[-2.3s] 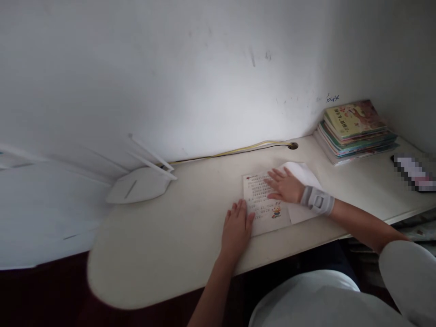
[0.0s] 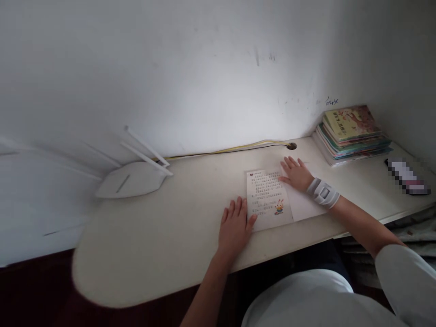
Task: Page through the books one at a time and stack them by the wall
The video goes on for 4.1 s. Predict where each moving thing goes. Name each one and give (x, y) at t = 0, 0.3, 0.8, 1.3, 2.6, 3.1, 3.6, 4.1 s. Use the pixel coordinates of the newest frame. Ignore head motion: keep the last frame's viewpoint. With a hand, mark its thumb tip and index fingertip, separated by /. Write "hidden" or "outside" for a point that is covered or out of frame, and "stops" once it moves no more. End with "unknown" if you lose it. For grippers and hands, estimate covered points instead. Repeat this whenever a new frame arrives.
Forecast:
children's picture book with a light blue illustrated cover and clear plastic jacket: (285, 195) (285, 195) (285, 195) (285, 196) (307, 188) (309, 188) (293, 189) (302, 190)
left hand: (251, 215)/(245, 201) (251, 216)/(244, 201) (253, 216)/(246, 202) (242, 198)/(242, 197) (298, 206)/(292, 191) (303, 210)/(292, 191) (284, 217)/(281, 200) (275, 213)/(260, 194)
right hand: (274, 180)/(277, 165) (282, 181)/(286, 168) (284, 181)/(288, 167) (296, 207)/(294, 195) (322, 192)/(322, 181) (299, 185)/(291, 162) (259, 202)/(258, 179) (275, 197)/(272, 184)

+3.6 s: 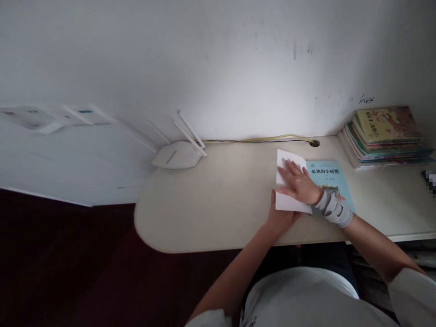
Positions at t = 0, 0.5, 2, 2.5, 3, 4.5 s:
children's picture book with a light blue illustrated cover and clear plastic jacket: (312, 185) (320, 187) (316, 189) (322, 188) (321, 189) (317, 186)
left hand: (299, 210)/(298, 194) (291, 205)/(279, 185) (293, 211)/(281, 188) (290, 208)/(281, 188) (285, 203)/(283, 189) (280, 205)/(282, 201)
right hand: (278, 191)/(279, 170) (292, 189)/(291, 177) (289, 185)/(289, 173) (308, 190)/(304, 178) (304, 190)/(301, 177) (301, 211)/(297, 194)

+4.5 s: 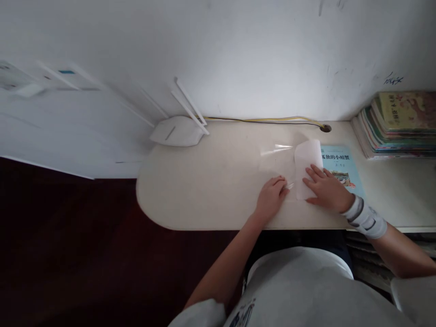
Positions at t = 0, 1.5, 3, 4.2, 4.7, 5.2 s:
left hand: (286, 189)/(289, 186) (295, 161)/(287, 158) (295, 177)/(291, 164) (315, 196)/(319, 183) (318, 196)/(321, 184) (312, 198)/(315, 184)
right hand: (308, 197)/(304, 180) (301, 157)/(301, 149) (306, 204)/(299, 182) (305, 159)/(304, 144) (304, 162)/(300, 152) (300, 167)/(297, 150)

